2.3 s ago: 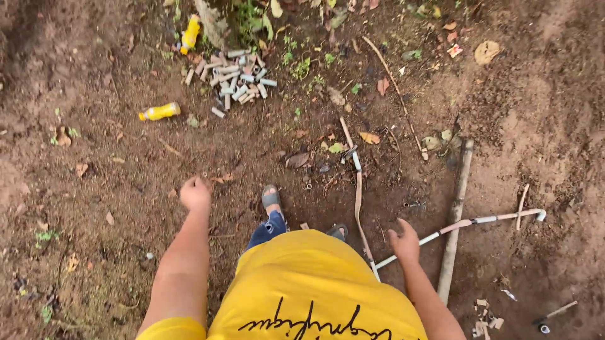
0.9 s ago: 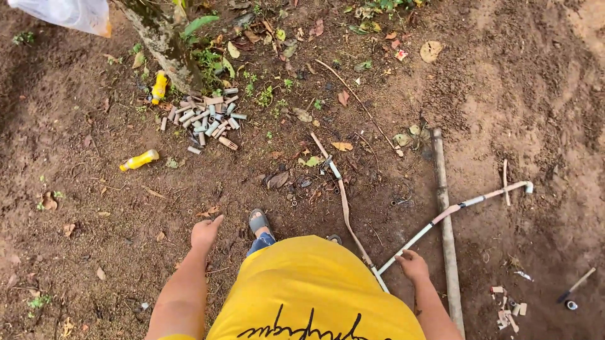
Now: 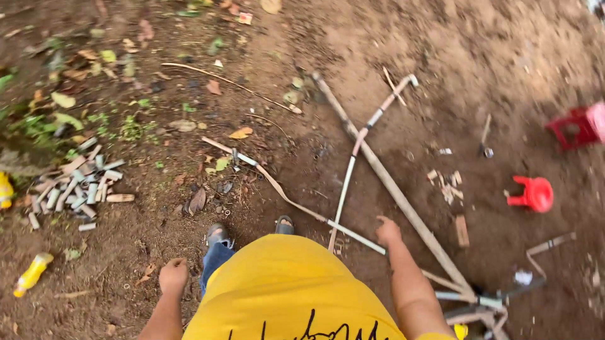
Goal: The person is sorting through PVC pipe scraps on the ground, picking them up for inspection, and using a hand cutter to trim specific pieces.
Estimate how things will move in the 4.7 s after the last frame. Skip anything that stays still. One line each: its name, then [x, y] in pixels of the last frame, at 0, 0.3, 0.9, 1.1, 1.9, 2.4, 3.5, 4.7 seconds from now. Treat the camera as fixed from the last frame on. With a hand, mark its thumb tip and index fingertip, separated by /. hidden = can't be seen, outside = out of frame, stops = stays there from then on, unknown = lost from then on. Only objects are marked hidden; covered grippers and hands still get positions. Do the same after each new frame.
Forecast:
left hand: [184, 259]/[185, 259] [167, 241]/[173, 241] [193, 198]/[189, 197] [227, 195]/[227, 194] [282, 204]/[271, 199] [310, 143]/[300, 138] [470, 85]/[466, 86] [558, 86]/[551, 81]
right hand: [377, 229]/[374, 217] [351, 260]/[352, 249] [333, 314]/[339, 309] [351, 325]/[356, 321] outside [394, 302]/[392, 308] [514, 251]/[512, 259] [438, 146]/[421, 161]

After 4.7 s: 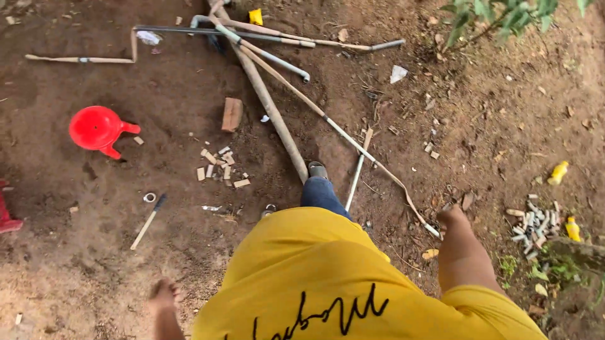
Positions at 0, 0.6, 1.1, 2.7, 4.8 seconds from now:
left hand: [165, 282]/[175, 289] [187, 299]/[188, 298] [158, 255]/[160, 254] [115, 226]/[116, 219] [134, 175]/[130, 171]
right hand: [437, 220]/[454, 208] [370, 181]/[378, 178] [320, 144]/[333, 137] outside [152, 251]/[170, 256]

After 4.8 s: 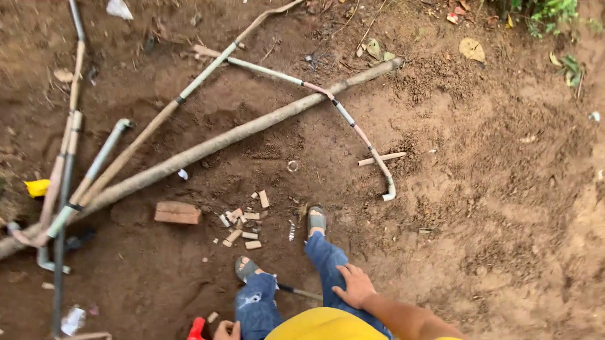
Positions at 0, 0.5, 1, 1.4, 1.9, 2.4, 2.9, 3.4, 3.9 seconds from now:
right hand: [332, 287]/[337, 267] [349, 272]/[348, 254] [333, 269]/[329, 252] [317, 256]/[320, 250] [326, 235]/[323, 230] [296, 220]/[300, 216] [255, 205]/[265, 202] [251, 222]/[251, 216] [248, 227]/[252, 218]

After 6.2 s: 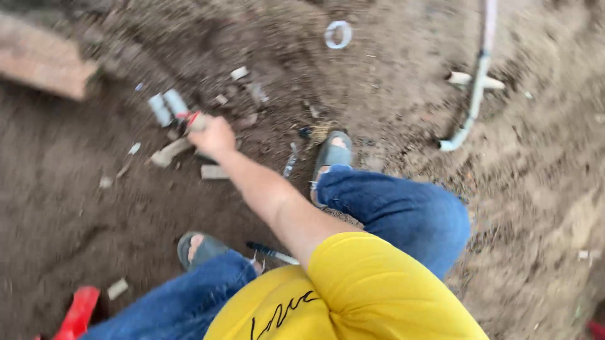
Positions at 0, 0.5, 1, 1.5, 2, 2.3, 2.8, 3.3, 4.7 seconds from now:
bunch of short PVC pipe offcuts: [196, 126] [198, 122] [199, 122] [181, 130] [172, 121] [195, 123] [255, 140] [240, 168] [206, 172]
flattened tan pipe piece with red ends: [198, 122] [201, 122] [202, 122] [190, 126] [178, 117] [197, 123] [207, 123] stops
grey and tan PVC pipe offcuts: [161, 110] [161, 110] [161, 110] [161, 110] [161, 110] [161, 110] [168, 104] [177, 112] [168, 174]
right hand: [189, 137]/[199, 128] [193, 135]/[202, 124] [197, 134]/[204, 122] [182, 139]/[179, 118] [165, 136]/[169, 113] [191, 141]/[193, 120] [252, 160]/[252, 142] [250, 186]/[239, 171] [214, 184]/[209, 161]

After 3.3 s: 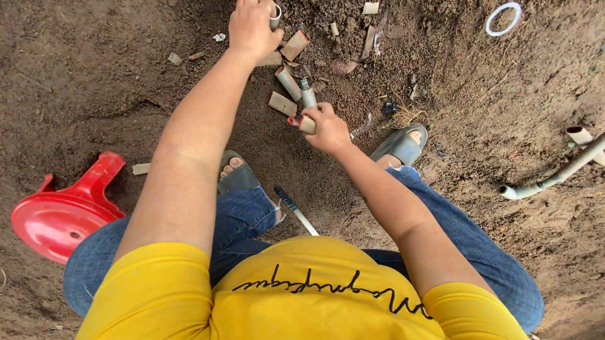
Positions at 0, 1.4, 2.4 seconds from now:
bunch of short PVC pipe offcuts: [306, 113] [270, 99] [286, 144]
grey and tan PVC pipe offcuts: [273, 17] [231, 82] [262, 98]
left hand: [277, 30]/[270, 24] [232, 87]/[230, 81] [257, 106]/[259, 107]
right hand: [307, 136]/[304, 115] [271, 116]/[277, 88] [300, 153]/[285, 134]

